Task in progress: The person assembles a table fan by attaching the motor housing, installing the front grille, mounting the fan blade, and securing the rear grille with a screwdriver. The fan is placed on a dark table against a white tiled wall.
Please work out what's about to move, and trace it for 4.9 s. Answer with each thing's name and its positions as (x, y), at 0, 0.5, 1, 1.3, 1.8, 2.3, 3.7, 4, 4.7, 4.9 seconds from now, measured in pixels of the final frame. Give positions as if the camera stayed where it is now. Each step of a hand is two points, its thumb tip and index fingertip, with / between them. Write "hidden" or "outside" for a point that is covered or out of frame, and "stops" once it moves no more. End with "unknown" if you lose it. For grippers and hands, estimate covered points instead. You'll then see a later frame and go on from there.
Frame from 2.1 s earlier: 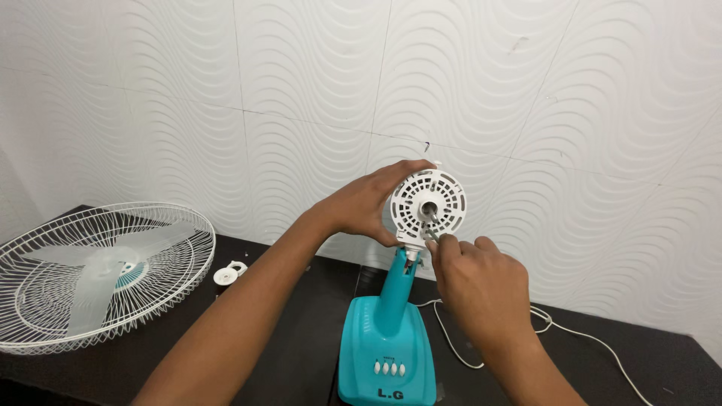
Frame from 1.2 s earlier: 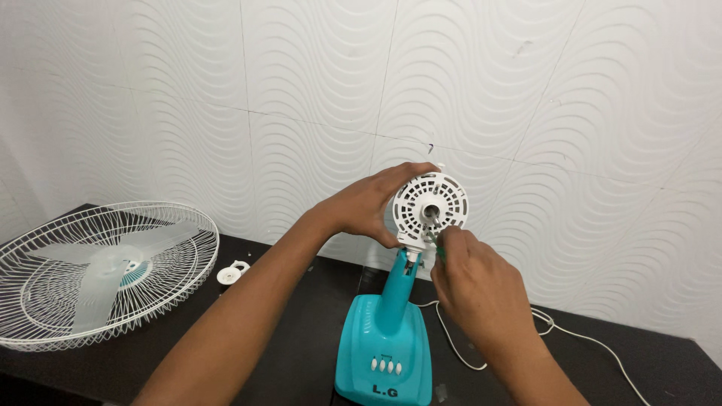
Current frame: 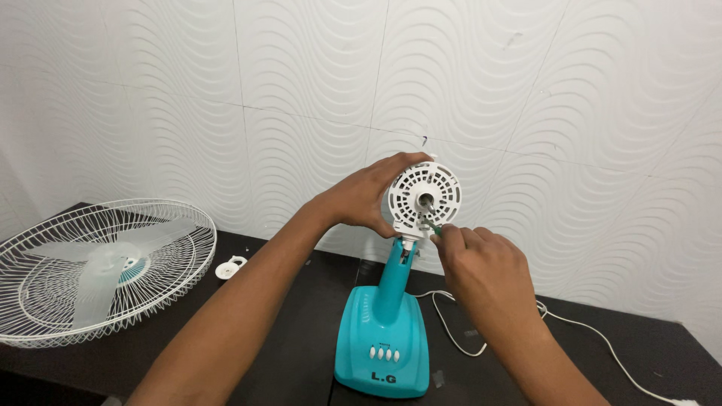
green-handled screwdriver: (437, 230) (433, 230) (429, 227) (429, 231) (434, 230) (432, 249) (312, 314) (321, 306) stops
small metal screw: hidden hidden hidden hidden hidden hidden hidden hidden (266, 312) (278, 322)
left hand: (394, 242)/(428, 159) (397, 242)/(427, 160) (394, 244)/(426, 162) (394, 244)/(427, 163) (394, 245)/(426, 164) (389, 243)/(409, 151) (218, 297)/(226, 283) (223, 294)/(230, 282) (265, 314)/(258, 284) (279, 322)/(271, 287)
right hand: (437, 243)/(454, 249) (444, 250)/(450, 221) (426, 234)/(451, 255) (430, 247)/(451, 227) (438, 241)/(457, 251) (445, 253)/(459, 275) (316, 329)/(327, 325) (321, 325)/(324, 312) (310, 347)/(322, 334) (311, 348)/(318, 329)

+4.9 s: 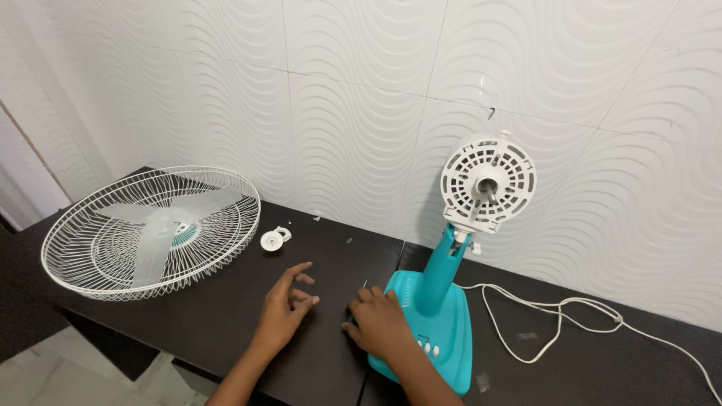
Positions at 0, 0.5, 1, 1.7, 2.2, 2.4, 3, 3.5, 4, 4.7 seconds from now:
green-handled screwdriver: (362, 290) (367, 294) (374, 299) (374, 299) (374, 299) (374, 299) hidden hidden hidden hidden
small metal screw: (315, 300) (339, 320) (387, 317) (433, 287) (484, 253) (486, 213) (474, 193) stops
left hand: (315, 299)/(309, 264) (339, 320)/(318, 258) (387, 311)/(365, 244) (451, 277)/(447, 236) (472, 261)/(442, 152) (436, 156)/(434, 139) (438, 158)/(479, 175) (440, 158)/(478, 175) stops
right hand: (346, 329)/(354, 310) (344, 312)/(339, 301) (390, 321)/(385, 318) (444, 291)/(442, 288) (481, 265)/(492, 260) (482, 225)/(493, 212) (471, 204)/(487, 198) (479, 202)/(490, 198) (484, 197)/(494, 193) (477, 204)/(488, 198)

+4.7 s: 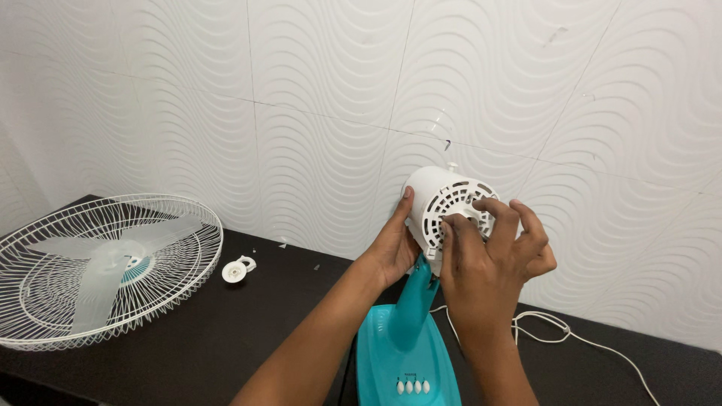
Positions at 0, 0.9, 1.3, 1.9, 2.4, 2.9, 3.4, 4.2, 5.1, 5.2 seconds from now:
green-handled screwdriver: hidden hidden hidden (333, 330) (323, 312) (343, 325) (514, 293) (478, 252) (484, 259) (484, 260)
left hand: (405, 186)/(437, 197) (406, 188)/(425, 199) (404, 190)/(427, 202) (348, 308)/(339, 287) (327, 311)/(326, 307) (327, 313)/(332, 314) (428, 309)/(391, 217) (485, 265)/(421, 190) (477, 260)/(414, 198) (479, 260)/(413, 198)
right hand: (444, 229)/(453, 223) (445, 220)/(467, 198) (440, 223)/(457, 209) (364, 321)/(367, 313) (350, 338)/(355, 332) (344, 340)/(352, 322) (501, 294)/(518, 278) (476, 267)/(482, 247) (474, 258)/(482, 243) (474, 258)/(482, 243)

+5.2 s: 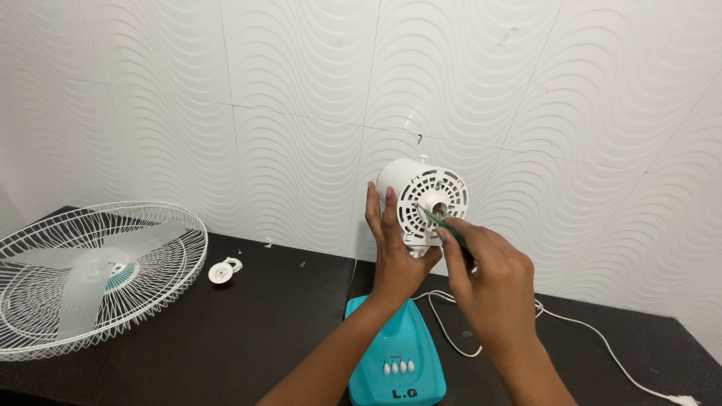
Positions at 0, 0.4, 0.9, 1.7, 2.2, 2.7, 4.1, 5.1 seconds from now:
green-handled screwdriver: (448, 228) (448, 227) (448, 220) (445, 215) stops
left hand: (451, 241)/(388, 187) (452, 243)/(389, 189) (441, 245)/(391, 189) (437, 246)/(389, 188) stops
right hand: (443, 234)/(450, 220) (441, 231)/(449, 218) (443, 230)/(458, 216) (444, 226)/(465, 226) (442, 223)/(468, 226) (443, 225)/(457, 215) (448, 211)/(466, 205) (450, 217)/(464, 211)

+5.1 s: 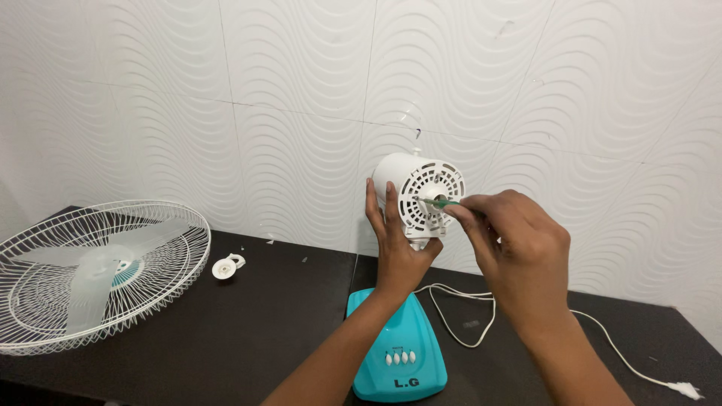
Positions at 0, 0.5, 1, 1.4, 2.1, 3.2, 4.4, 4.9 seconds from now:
green-handled screwdriver: (449, 204) (451, 214) (450, 205) (454, 210) (449, 204) (439, 200) (437, 206) (449, 237)
left hand: (437, 236)/(390, 182) (437, 236)/(388, 182) (437, 237)/(390, 181) (435, 236)/(390, 181) (437, 237)/(390, 180) (437, 236)/(387, 181) (442, 228)/(389, 180) (435, 264)/(370, 213)
right hand: (452, 208)/(465, 202) (458, 227)/(470, 214) (450, 209)/(466, 201) (461, 220)/(475, 211) (448, 213)/(455, 200) (456, 218)/(454, 190) (429, 207)/(454, 228) (455, 234)/(468, 240)

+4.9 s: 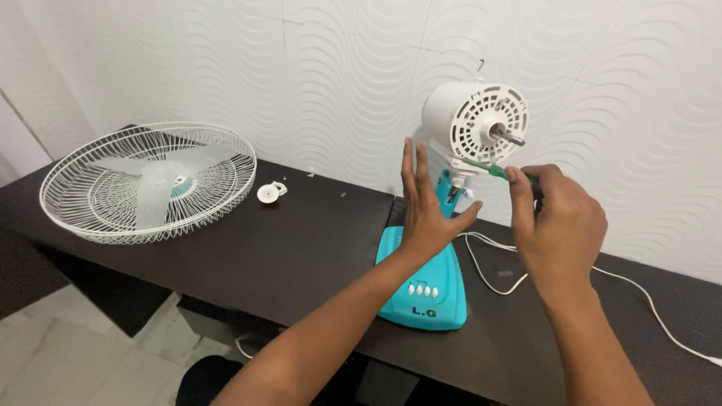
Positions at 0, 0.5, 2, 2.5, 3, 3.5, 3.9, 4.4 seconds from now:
teal table fan body with white motor housing: (444, 201) (444, 198) (446, 199) (461, 200) (476, 224) (438, 229) (425, 214) (416, 209)
green-handled screwdriver: (502, 173) (484, 198) (459, 214) (464, 214) (469, 215) (427, 222) (437, 214) (412, 234)
left hand: (479, 205)/(418, 144) (451, 217)/(443, 166) (432, 244)/(433, 198) (457, 248)/(431, 206) (403, 258)/(322, 201) (374, 247)/(340, 195) (369, 232)/(331, 195) (367, 223)/(327, 187)
right hand: (510, 169)/(523, 178) (489, 200)/(495, 199) (433, 220)/(452, 200) (437, 197)/(465, 188) (459, 240)/(473, 212) (429, 245)/(433, 216) (417, 225)/(441, 204) (398, 230)/(409, 222)

